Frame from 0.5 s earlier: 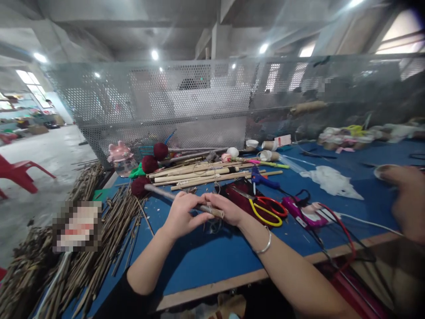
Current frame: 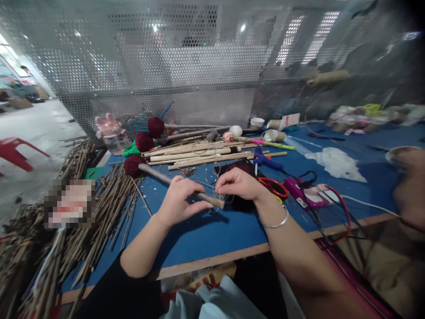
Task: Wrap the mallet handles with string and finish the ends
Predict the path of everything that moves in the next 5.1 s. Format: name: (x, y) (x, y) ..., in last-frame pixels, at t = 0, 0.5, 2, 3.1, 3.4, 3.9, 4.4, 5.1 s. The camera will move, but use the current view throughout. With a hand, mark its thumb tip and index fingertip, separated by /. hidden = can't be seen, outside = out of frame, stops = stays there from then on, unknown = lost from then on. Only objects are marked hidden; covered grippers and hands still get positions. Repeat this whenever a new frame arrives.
gray-wrapped mallet with maroon head: (170, 182) (168, 182) (164, 179) (165, 177) (166, 179) (167, 181) (169, 181) (181, 170)
loose gray string: (220, 197) (214, 205) (211, 203) (209, 202) (211, 205) (214, 206) (214, 205) (220, 206)
left hand: (214, 208)/(204, 194) (206, 202)/(203, 195) (207, 195)/(204, 189) (206, 194)/(202, 187) (207, 198)/(202, 189) (207, 202)/(202, 194) (206, 200)/(202, 192) (230, 183)/(220, 176)
right hand: (217, 192)/(216, 193) (206, 195)/(208, 195) (212, 209)/(206, 212) (207, 209)/(201, 209) (213, 195)/(208, 199) (208, 193)/(211, 198) (208, 194)/(211, 195) unknown

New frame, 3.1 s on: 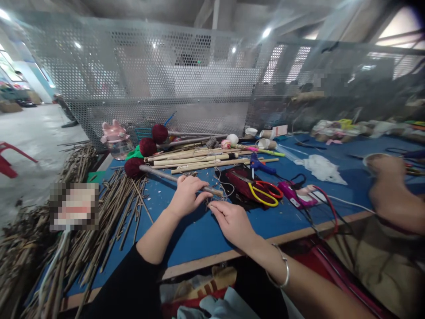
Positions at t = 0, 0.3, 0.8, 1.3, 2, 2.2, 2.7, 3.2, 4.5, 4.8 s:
gray-wrapped mallet with maroon head: (173, 179) (174, 181) (175, 183) (176, 182) (188, 172) (187, 182) (167, 213) (174, 205) (181, 183) (179, 181)
loose gray string: (214, 202) (217, 205) (219, 206) (218, 205) (225, 205) (227, 205) (237, 205) (243, 204) (235, 197) (235, 197)
blue hot glue gun: (259, 165) (259, 165) (259, 165) (259, 165) (259, 165) (259, 165) (259, 165) (259, 165) (262, 145) (240, 168)
left hand: (212, 194)/(207, 188) (212, 198)/(207, 190) (213, 201)/(207, 194) (212, 200)/(207, 193) (234, 183)/(223, 178) (240, 185)/(230, 182) (232, 203)/(222, 205) (243, 213)/(221, 209) (220, 209)/(209, 201) (213, 208)/(204, 196)
right hand: (213, 207)/(207, 209) (219, 194)/(214, 199) (214, 193)/(216, 198) (213, 194)/(215, 196) unknown

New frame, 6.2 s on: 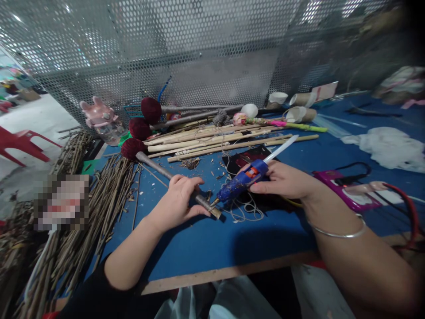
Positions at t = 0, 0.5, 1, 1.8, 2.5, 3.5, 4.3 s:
gray-wrapped mallet with maroon head: (171, 178) (169, 178) (171, 178) (168, 178) (168, 180) (162, 178) (164, 178)
loose gray string: (246, 208) (246, 208) (246, 208) (246, 208) (246, 208) (236, 212) (228, 209)
blue hot glue gun: (244, 181) (247, 182) (248, 179) (275, 138) (280, 137) (283, 148) (283, 148)
right hand: (249, 190)/(238, 185) (252, 193)/(240, 187) (255, 186)/(246, 183) (286, 143)/(280, 132) (288, 143)/(284, 134) (218, 194)/(214, 202) (212, 187)/(215, 190)

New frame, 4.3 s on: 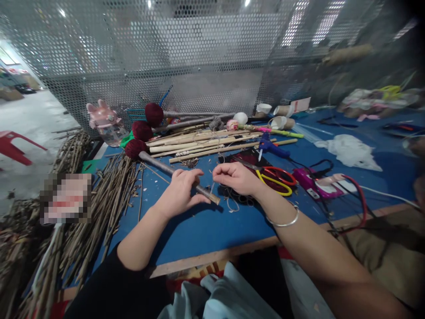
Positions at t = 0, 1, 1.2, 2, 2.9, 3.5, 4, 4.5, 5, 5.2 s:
gray-wrapped mallet with maroon head: (171, 172) (168, 168) (166, 169) (166, 167) (169, 169) (172, 170) (171, 170) (171, 169) (174, 194) (147, 252)
loose gray string: (227, 195) (221, 207) (223, 203) (216, 198) (217, 201) (221, 198) (222, 203) (215, 199) (256, 227) (256, 233)
left hand: (211, 205)/(204, 174) (207, 189)/(208, 181) (207, 189)/(208, 180) (209, 192)/(202, 183) (212, 193)/(203, 183) (210, 189)/(207, 181) (211, 192)/(206, 183) (212, 190)/(207, 180) (247, 191)/(232, 190) (229, 218)/(219, 216)
right hand: (213, 179)/(215, 182) (213, 182)/(210, 186) (214, 180)/(214, 182) (209, 208)/(203, 209) (216, 177)/(214, 180) (209, 205)/(203, 205) (220, 183)/(219, 184) (212, 195)/(209, 191) (251, 201)/(242, 192) (241, 221)/(231, 218)

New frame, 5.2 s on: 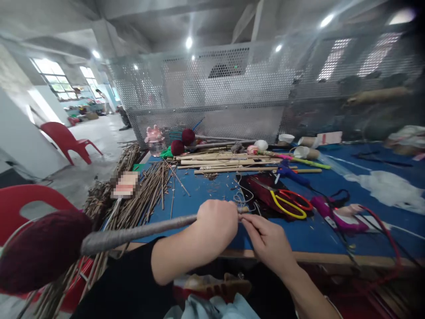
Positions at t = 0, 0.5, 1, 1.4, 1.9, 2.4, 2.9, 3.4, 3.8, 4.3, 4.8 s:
gray-wrapped mallet with maroon head: (176, 223) (164, 245) (181, 227) (210, 194) (215, 188) (221, 176) (216, 176) stops
loose gray string: (242, 197) (268, 208) (273, 209) (272, 201) (253, 192) (244, 192) (240, 192) (258, 220) stops
red and yellow scissors: (283, 200) (283, 200) (283, 200) (283, 200) (283, 200) (283, 200) (283, 200) (278, 198) (281, 197) (310, 208) (315, 208)
maroon cloth: (264, 192) (264, 192) (264, 192) (264, 192) (264, 192) (264, 192) (264, 192) (264, 192) (264, 192) (268, 194) (251, 186)
left hand: (237, 216)/(230, 215) (239, 230)/(222, 231) (256, 237)/(228, 232) (269, 237)/(245, 220) (249, 223)/(252, 218) (223, 204)/(228, 204) (209, 202)/(222, 202) (218, 199)/(222, 198) (253, 193)/(257, 192) (255, 195)/(255, 197) (233, 154)/(234, 155)
right hand: (246, 220)/(239, 218) (245, 208)/(242, 211) (241, 237)/(241, 238) (256, 231)/(253, 227) (244, 220)/(246, 222) (231, 207)/(228, 209) (225, 205)/(223, 207) (290, 203)/(282, 192) (281, 199)/(284, 191) (297, 200)/(296, 198) (300, 204)/(304, 198)

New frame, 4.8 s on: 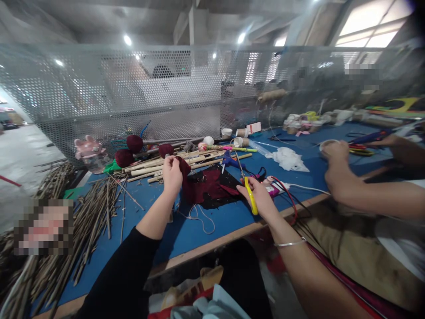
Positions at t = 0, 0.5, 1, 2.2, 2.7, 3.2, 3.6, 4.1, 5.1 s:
red and yellow scissors: (247, 187) (270, 179) (275, 164) (326, 126) (226, 176) (215, 171) (228, 160) (248, 211) (222, 242)
maroon cloth: (201, 182) (205, 177) (214, 180) (231, 170) (207, 193) (201, 193) (205, 185) (203, 188) (201, 192)
left hand: (177, 156)/(179, 157) (174, 135)/(176, 135) (195, 144)/(194, 138) unknown
right hand: (237, 187)/(240, 181) (256, 188)/(258, 169) (261, 172)/(265, 155) (287, 137)/(299, 113) (215, 179)/(217, 172) (204, 178)/(208, 167) (217, 165)/(222, 156) (242, 192)/(232, 206) (217, 224)/(211, 241)

